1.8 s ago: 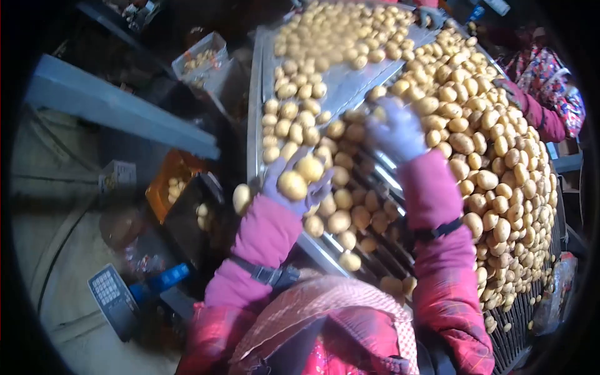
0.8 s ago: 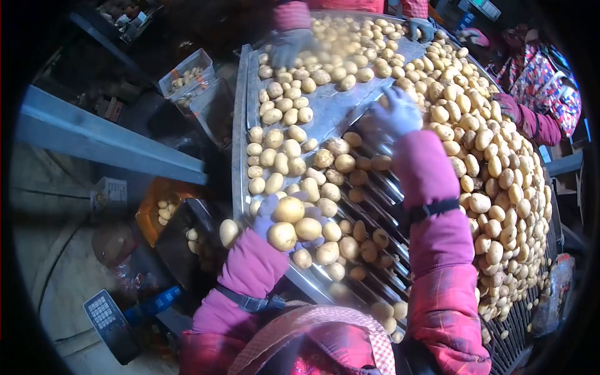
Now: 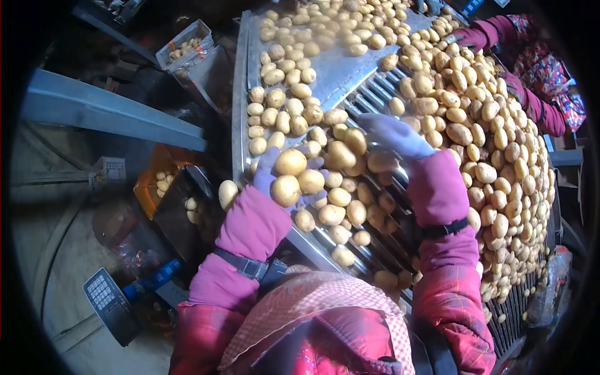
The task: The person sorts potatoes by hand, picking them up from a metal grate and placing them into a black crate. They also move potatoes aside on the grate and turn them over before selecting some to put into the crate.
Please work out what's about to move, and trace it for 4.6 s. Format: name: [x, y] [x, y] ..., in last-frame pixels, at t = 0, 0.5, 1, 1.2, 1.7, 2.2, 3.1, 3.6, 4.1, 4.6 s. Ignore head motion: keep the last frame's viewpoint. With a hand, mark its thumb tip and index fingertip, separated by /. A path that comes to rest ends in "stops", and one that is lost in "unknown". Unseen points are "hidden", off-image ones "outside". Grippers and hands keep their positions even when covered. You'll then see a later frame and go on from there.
handful of three round yellow potatoes: [295, 178] [302, 183] [304, 192] [266, 219] [226, 307] [187, 262] hidden hidden hidden hidden
pair of yellow potatoes: hidden [348, 161] [335, 162] [322, 182] [239, 291] hidden hidden hidden hidden hidden
left hand: [273, 142]/[311, 147] [283, 146]/[317, 149] [280, 176]/[307, 162] [238, 195]/[273, 183] [209, 293]/[227, 286] [183, 270]/[200, 256] [331, 276]/[335, 254] [355, 208]/[353, 163] [383, 232]/[400, 211] [312, 225]/[307, 183]
right hand: [373, 127]/[362, 120] [357, 150]/[354, 134] [344, 150]/[333, 139] [351, 162]/[317, 155] [229, 273]/[228, 277] [215, 237]/[212, 238] [388, 270]/[393, 247] [409, 262]/[414, 244] [411, 255]/[415, 238] [411, 243]/[417, 227]

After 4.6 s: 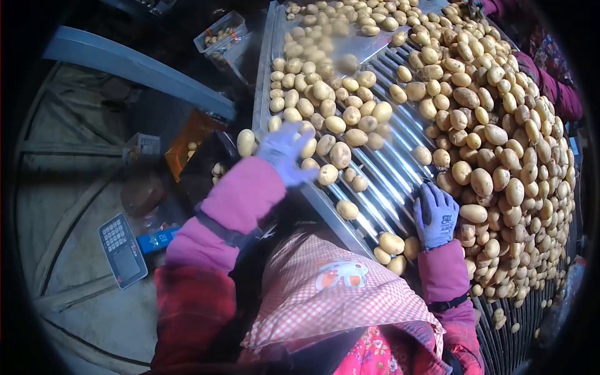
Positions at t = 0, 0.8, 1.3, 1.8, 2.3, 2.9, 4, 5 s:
left hand: [316, 170]/[313, 128] [328, 138]/[353, 118] [342, 53]/[347, 40] [373, 72]/[377, 64] [239, 49]/[240, 49] [377, 122]/[392, 108] [337, 78]/[340, 64] [191, 157]/[198, 158]

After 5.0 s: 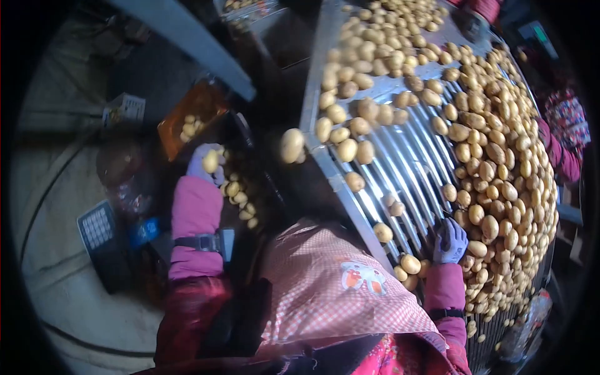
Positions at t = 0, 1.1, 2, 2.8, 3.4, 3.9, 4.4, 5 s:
handful of small yellow potatoes: [212, 161] [259, 243] [261, 200] [225, 216] [243, 229] [221, 224] hidden hidden
left hand: [209, 144]/[215, 146] [246, 221]/[263, 217] [233, 183]/[261, 171] [204, 203]/[215, 184] [224, 216]/[243, 206] [206, 210]/[220, 206] [224, 70]/[240, 73] [380, 240]/[389, 221]
right hand: [440, 234]/[445, 219] [400, 79]/[412, 76] [343, 169]/[339, 143] [363, 64]/[370, 59] [244, 212]/[229, 185] [326, 210]/[323, 175] [332, 198]/[329, 169] [459, 261]/[471, 250]

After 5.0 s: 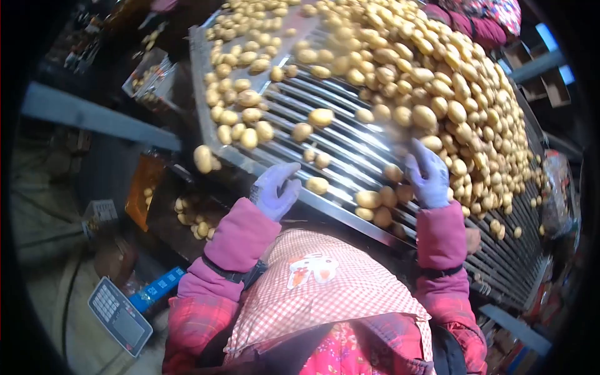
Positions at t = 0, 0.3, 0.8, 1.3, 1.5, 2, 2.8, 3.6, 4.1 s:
left hand: [298, 186]/[297, 165] [378, 227]/[394, 205] [390, 207]/[387, 189] [296, 143]/[292, 118] [299, 155]/[291, 129] [301, 152]/[289, 123] [297, 147]/[282, 120] [292, 148]/[280, 135] [295, 152]/[282, 137]
right hand: [406, 162]/[411, 145] [455, 209]/[465, 196] [424, 192]/[437, 189] [387, 142]/[400, 121] [408, 140]/[425, 121] [379, 96]/[397, 72] [341, 131]/[345, 108] [427, 210]/[430, 194] [447, 219]/[450, 210]

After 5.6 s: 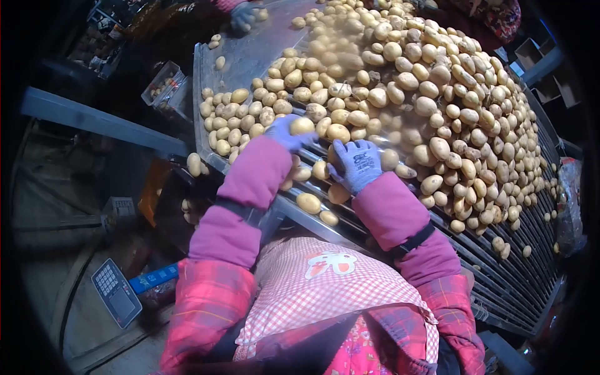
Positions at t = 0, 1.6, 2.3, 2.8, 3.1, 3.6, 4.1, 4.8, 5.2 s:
handful of large yellow potatoes: [302, 127] [198, 164] [135, 207] hidden hidden hidden hidden hidden hidden
pair of oval yellow potatoes: hidden hidden hidden hidden hidden hidden [287, 169] [249, 210] [241, 177]
left hand: [305, 135]/[303, 124] [180, 154]/[191, 138] [127, 220]/[135, 211] [193, 203]/[195, 192] [248, 205]/[250, 189] [295, 207]/[295, 192] [274, 167]/[286, 158] [227, 189]/[248, 186] [224, 162]/[242, 153]
right hand: [333, 164]/[337, 143] [236, 160]/[242, 132] [283, 205]/[271, 181] [272, 209]/[270, 183] [359, 197]/[368, 178] [353, 200]/[358, 176] [307, 164]/[307, 152] [253, 161]/[243, 144] [245, 169]/[235, 144]

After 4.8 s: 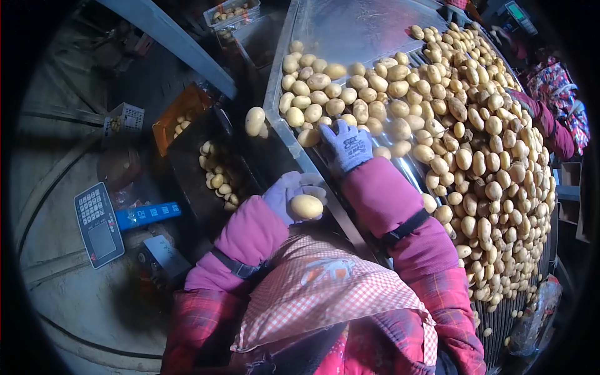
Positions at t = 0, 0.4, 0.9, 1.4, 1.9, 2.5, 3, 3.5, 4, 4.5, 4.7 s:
pair of oval yellow potatoes: [306, 206] [322, 174] [319, 181] hidden hidden hidden hidden hidden hidden hidden hidden
long tapered potato: [358, 168] [358, 168] [358, 168] [358, 168] [358, 168] [369, 181] [373, 191] stops
oval yellow potato: hidden hidden hidden [365, 221] [376, 224] [380, 154] [321, 124] hidden hidden hidden hidden
left hand: [291, 173]/[314, 179] [306, 145]/[326, 142] [317, 171]/[322, 145] [271, 162]/[267, 145] [375, 235]/[370, 210] [384, 168]/[377, 147] [331, 134]/[326, 118] [302, 127]/[296, 114] [352, 130]/[342, 114] [332, 71]/[332, 72] [329, 67]/[331, 67]
right hand: [326, 151]/[323, 129] [337, 172]/[338, 138] [347, 193]/[342, 170] [406, 215]/[404, 206] [428, 201]/[431, 188] [411, 197]/[415, 180] [421, 188]/[425, 173] stops

